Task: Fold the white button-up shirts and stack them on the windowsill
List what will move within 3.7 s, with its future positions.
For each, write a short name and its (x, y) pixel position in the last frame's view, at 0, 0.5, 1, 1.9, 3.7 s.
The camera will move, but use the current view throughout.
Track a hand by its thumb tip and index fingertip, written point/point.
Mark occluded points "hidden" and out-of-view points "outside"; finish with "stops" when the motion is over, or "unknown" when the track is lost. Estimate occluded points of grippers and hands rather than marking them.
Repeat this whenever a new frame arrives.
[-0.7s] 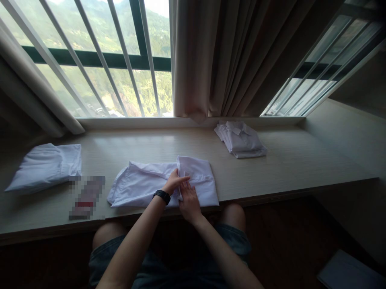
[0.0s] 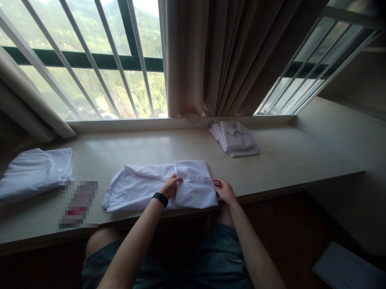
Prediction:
white button-up shirt: (164, 186) (164, 186) (167, 185) (163, 187) (179, 186)
left hand: (186, 179)/(184, 174) (191, 174)/(191, 176) (195, 175)/(195, 177) (181, 177)/(178, 171) (153, 175)/(157, 174)
right hand: (212, 185)/(213, 180) (206, 182)/(205, 175) (214, 179)/(215, 178) (186, 163)/(186, 160) (172, 185)/(169, 178)

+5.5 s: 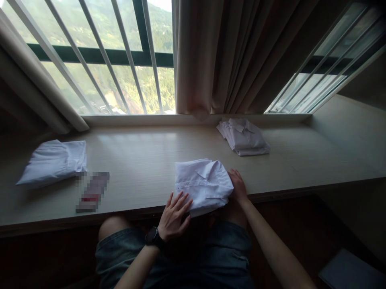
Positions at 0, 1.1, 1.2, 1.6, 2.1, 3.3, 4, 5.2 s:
white button-up shirt: (202, 185) (189, 181) (189, 181) (189, 181) (190, 181) (191, 179) (191, 179) (193, 206)
left hand: (188, 216)/(194, 200) (172, 168)/(169, 170) (173, 167)/(170, 169) (175, 163)/(171, 168) (177, 168)/(177, 167) (172, 171)/(170, 171) (181, 179)/(181, 178) (185, 250)/(192, 241)
right hand: (227, 179)/(227, 175) (208, 173)/(210, 175) (206, 175)/(209, 176) (209, 172)/(211, 175) unknown

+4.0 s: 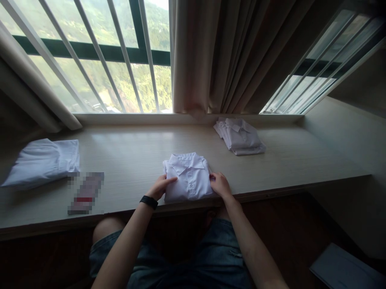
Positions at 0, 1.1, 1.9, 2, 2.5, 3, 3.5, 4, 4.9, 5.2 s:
white button-up shirt: (188, 178) (190, 205) (197, 218) (194, 218) (198, 220) stops
left hand: (178, 179)/(178, 177) (182, 250)/(189, 240) (202, 191)/(203, 185) (202, 191)/(202, 185) (205, 193)/(203, 195) (197, 191)/(197, 193) (191, 197)/(195, 190) (188, 192)/(191, 186) (190, 192)/(193, 188) (194, 189)/(199, 183)
right hand: (211, 178)/(209, 178) (211, 231)/(204, 230) (220, 230)/(208, 238) unknown

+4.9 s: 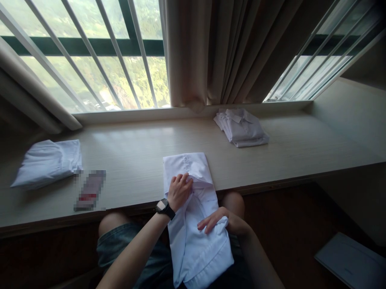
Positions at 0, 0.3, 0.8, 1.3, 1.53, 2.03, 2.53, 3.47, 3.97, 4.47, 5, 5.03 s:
white button-up shirt: (194, 215) (194, 215) (194, 214) (194, 215) (195, 217) (195, 217) (194, 215) (193, 188) (189, 180) (187, 179) (186, 186) (186, 185)
left hand: (189, 186)/(192, 182) (193, 183)/(198, 177) (197, 182)/(201, 181) (190, 190)/(196, 187) (202, 191)/(207, 185) (211, 187)/(211, 180) (169, 226)/(188, 212) (171, 195)/(174, 189) (169, 170)/(169, 170) (171, 173)/(169, 176) (173, 175)/(172, 169) (173, 175)/(172, 169)

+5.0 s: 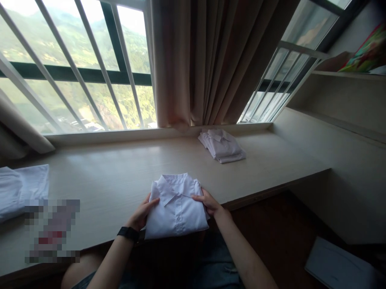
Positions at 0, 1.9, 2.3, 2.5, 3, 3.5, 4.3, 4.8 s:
white button-up shirt: (176, 207) (223, 144) stops
white button-up shirt: (22, 189) (22, 189) (22, 189) (22, 189) outside (22, 191) (2, 182) (135, 175)
left hand: (163, 198)/(161, 191) (153, 239)/(158, 222) (116, 228)/(124, 211) (26, 215)/(35, 202) (2, 217)/(8, 214) outside outside (95, 137)/(103, 134)
right hand: (193, 197)/(191, 187) (201, 166)/(201, 155) (190, 186)/(189, 179) (190, 187)/(189, 181) (191, 185)/(190, 179) (190, 185)/(189, 179) (190, 184)/(189, 179) (184, 176)/(186, 166)

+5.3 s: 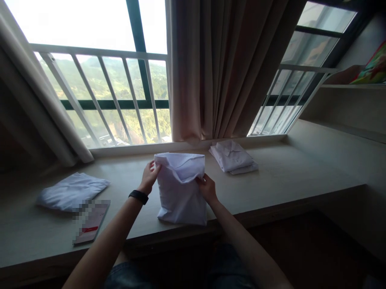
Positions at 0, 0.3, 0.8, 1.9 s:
white button-up shirt: (181, 187) (185, 200) (184, 203) (194, 198)
right hand: (195, 178)/(195, 178) (178, 203)/(172, 199) (180, 198)/(179, 204) (257, 192)/(259, 190)

